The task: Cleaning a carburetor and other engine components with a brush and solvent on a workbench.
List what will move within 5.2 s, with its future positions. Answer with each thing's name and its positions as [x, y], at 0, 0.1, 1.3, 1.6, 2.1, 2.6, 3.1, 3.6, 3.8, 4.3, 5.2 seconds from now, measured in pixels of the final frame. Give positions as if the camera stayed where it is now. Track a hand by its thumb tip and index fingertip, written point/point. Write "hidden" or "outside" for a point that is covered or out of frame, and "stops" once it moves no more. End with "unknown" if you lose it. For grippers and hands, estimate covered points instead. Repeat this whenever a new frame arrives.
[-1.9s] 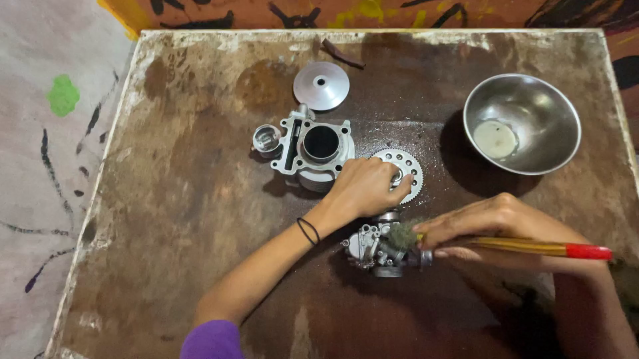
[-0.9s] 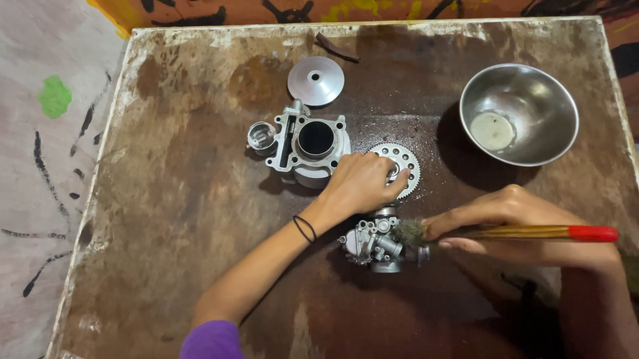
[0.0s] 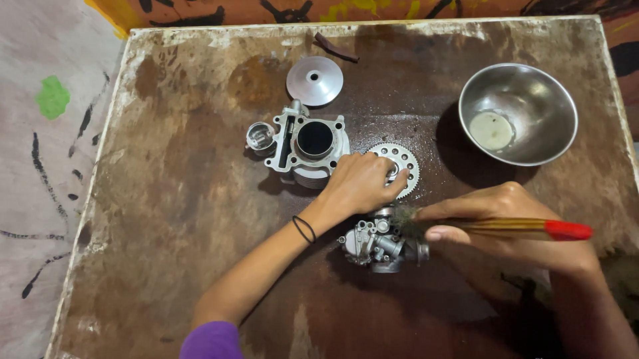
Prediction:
wooden paintbrush with red tip: hidden [495, 244] [496, 234] [497, 227] [494, 216] [499, 221] [490, 212] [495, 223] [459, 220] [505, 231] [485, 239]

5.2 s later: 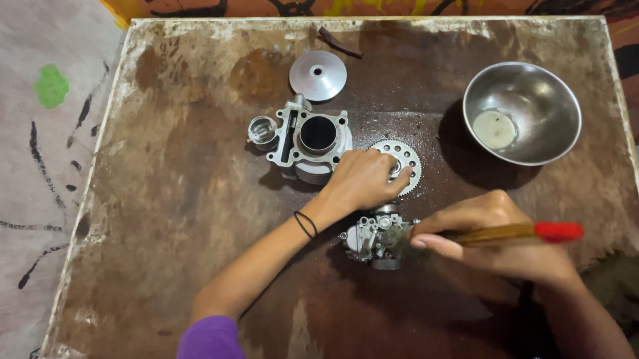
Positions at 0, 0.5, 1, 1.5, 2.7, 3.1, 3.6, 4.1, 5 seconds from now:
wooden paintbrush with red tip: [486, 235] [497, 219] [492, 215] [496, 207] [486, 233] [499, 239] [498, 227] [497, 222] [496, 220]
right hand: [418, 246]/[415, 232] [429, 228]/[426, 221] [431, 225]/[426, 219] [428, 215]/[429, 207] [422, 235]/[420, 218] [429, 241]/[425, 229] [429, 236]/[425, 223] [428, 229]/[429, 215] [430, 227]/[432, 215]

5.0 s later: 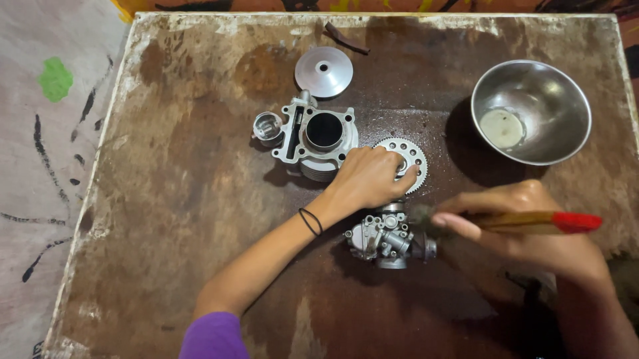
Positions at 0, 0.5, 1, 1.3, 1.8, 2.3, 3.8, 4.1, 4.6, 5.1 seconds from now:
wooden paintbrush with red tip: [507, 220] [513, 218] [518, 228] [518, 224] [507, 214] [511, 219] [510, 226] [509, 223] [510, 226] [511, 241]
right hand: [438, 226]/[440, 213] [443, 227]/[447, 218] [449, 243]/[450, 236] [449, 239]/[446, 230] [442, 222]/[444, 212] [442, 225]/[447, 215] [441, 234]/[445, 225] [446, 241]/[446, 232] [437, 224]/[440, 212] [437, 219]/[439, 207]

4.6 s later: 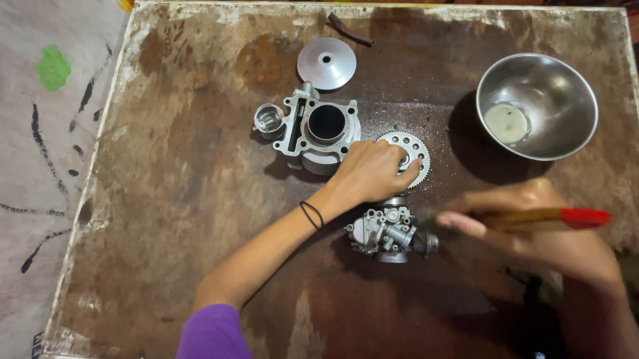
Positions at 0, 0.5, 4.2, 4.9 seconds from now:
wooden paintbrush with red tip: [514, 219] [515, 235] [519, 211] [524, 221]
right hand: [440, 217]/[443, 205] [440, 213]/[442, 201] [449, 232]/[451, 221] [452, 241]/[451, 229]

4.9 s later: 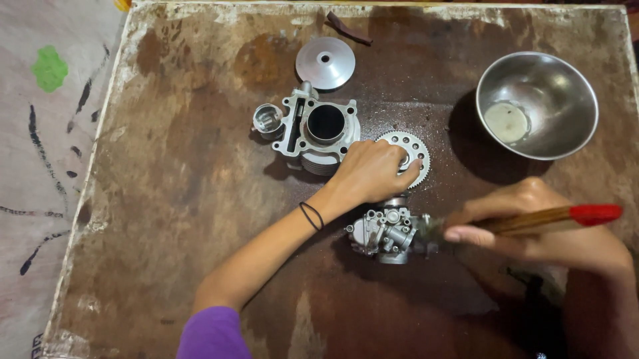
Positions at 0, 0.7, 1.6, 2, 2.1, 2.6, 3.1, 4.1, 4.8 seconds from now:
wooden paintbrush with red tip: [522, 221] [520, 235] [520, 228] [515, 219] [517, 212] [517, 221] [522, 226] hidden [521, 220]

